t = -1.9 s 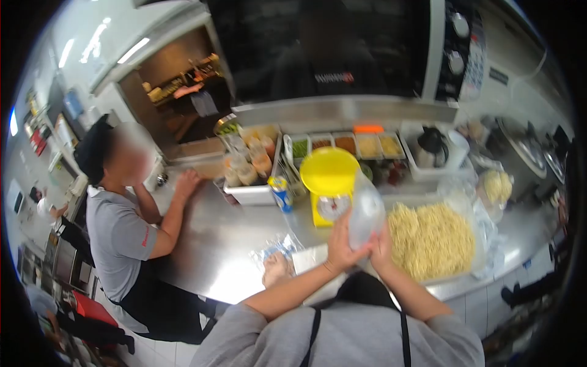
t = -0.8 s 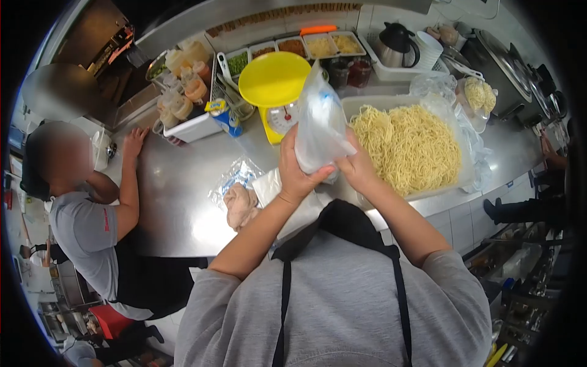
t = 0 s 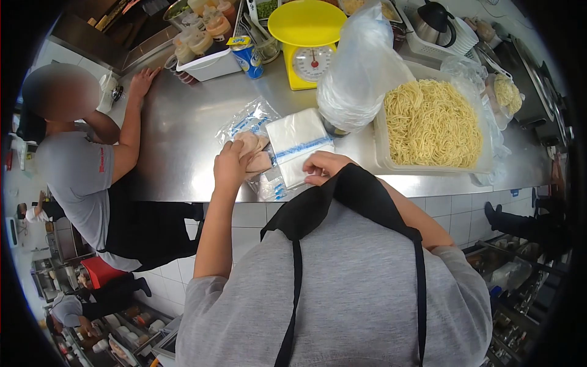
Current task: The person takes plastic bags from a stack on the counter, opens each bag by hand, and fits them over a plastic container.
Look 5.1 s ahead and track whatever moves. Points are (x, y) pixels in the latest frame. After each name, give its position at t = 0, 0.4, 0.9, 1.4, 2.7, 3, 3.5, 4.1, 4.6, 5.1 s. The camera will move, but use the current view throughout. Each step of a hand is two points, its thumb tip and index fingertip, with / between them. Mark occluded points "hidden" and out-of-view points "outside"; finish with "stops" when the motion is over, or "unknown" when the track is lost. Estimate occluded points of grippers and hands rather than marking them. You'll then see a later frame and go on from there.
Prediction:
clear plastic bag: hidden hidden hidden (290, 146) (285, 161) (255, 147) (258, 162) (310, 103) (351, 29) (351, 10)
beige cloth: (251, 151) (272, 179) (237, 157) stops
left hand: (250, 156)/(243, 144) (272, 163)/(263, 172) (308, 144)/(295, 136) (286, 144)/(280, 144) (273, 159)/(265, 158) (203, 145)/(203, 145) (297, 181)/(267, 131) (225, 138)/(228, 126) (331, 76)/(324, 64) (336, 60)/(329, 46)
right hand: (309, 182)/(309, 171) (281, 177)/(284, 168) (327, 171)/(332, 166) (304, 141)/(308, 129) (300, 154)/(301, 149) (307, 142)/(307, 142) (301, 162)/(302, 152) (355, 174)/(368, 142) (380, 83)/(392, 55) (374, 87)/(384, 48)

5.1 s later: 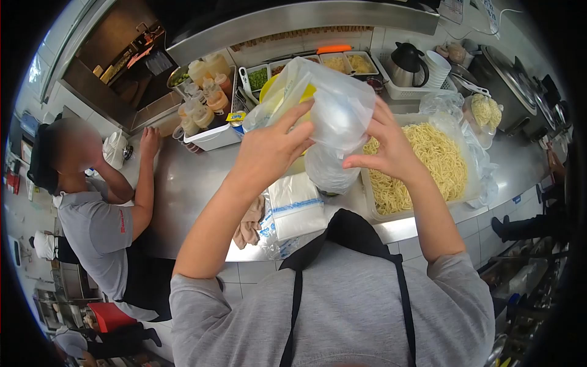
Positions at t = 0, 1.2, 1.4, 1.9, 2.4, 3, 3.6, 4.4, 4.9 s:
clear plastic bag: (316, 103) (348, 133) (347, 129) (345, 139) (338, 136) stops
clear plastic bag: hidden hidden hidden hidden hidden (331, 188) (360, 199) (367, 196) (363, 203)
left hand: (312, 144)/(305, 134) (326, 194)/(321, 183) (330, 165)/(302, 129) (339, 175)/(310, 134) (343, 164)/(323, 147) (340, 196)/(314, 157) (332, 186)/(323, 150) (330, 197)/(329, 202) (334, 204)/(327, 213)
right hand: (345, 161)/(350, 125) (349, 193)/(358, 178) (371, 162)/(384, 125) (346, 162)/(355, 133) (332, 146)/(344, 111) (335, 219)/(336, 201) (381, 177)/(380, 181) (355, 238)/(363, 227) (331, 232)/(345, 220)

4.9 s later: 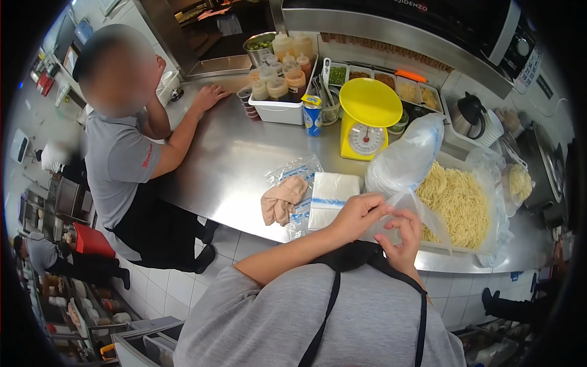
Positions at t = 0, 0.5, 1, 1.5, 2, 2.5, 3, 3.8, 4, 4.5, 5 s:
clear plastic bag: (413, 217) (418, 218) (419, 222) (440, 244) (463, 137) (428, 162) (418, 159) (421, 161) (420, 160) (412, 156) (421, 153)
left hand: (389, 210)/(377, 216) (389, 217)/(384, 216) (390, 222)/(371, 223) (401, 219)/(405, 217) (408, 155)/(398, 127) (391, 185)/(384, 165) (382, 186)/(383, 164) (389, 201)/(399, 194) (389, 207)/(394, 192) (411, 180)/(401, 144) (443, 164)/(413, 89)
right hand: (376, 234)/(391, 228) (380, 229)/(392, 219) (394, 227)/(399, 223) (416, 255)/(422, 234) (429, 170)/(447, 140) (406, 188)/(419, 170) (408, 191)/(415, 166) (411, 199)/(415, 186) (404, 209)/(417, 189) (418, 165)/(415, 143) (456, 144)/(452, 107)

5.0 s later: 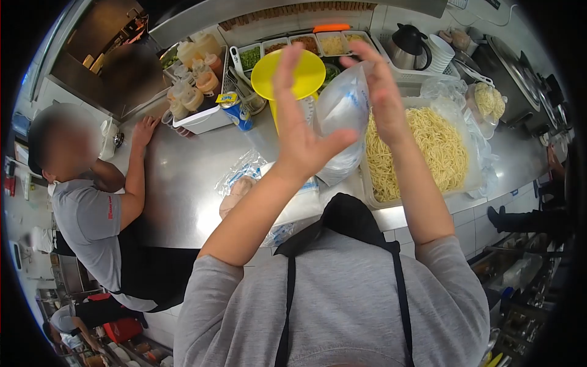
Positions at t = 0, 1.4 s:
beige cloth: (236, 195) (253, 211)
left hand: (359, 134)/(290, 52) (233, 201)/(231, 204)
right hand: (377, 95)/(366, 47) (274, 221)/(273, 214)

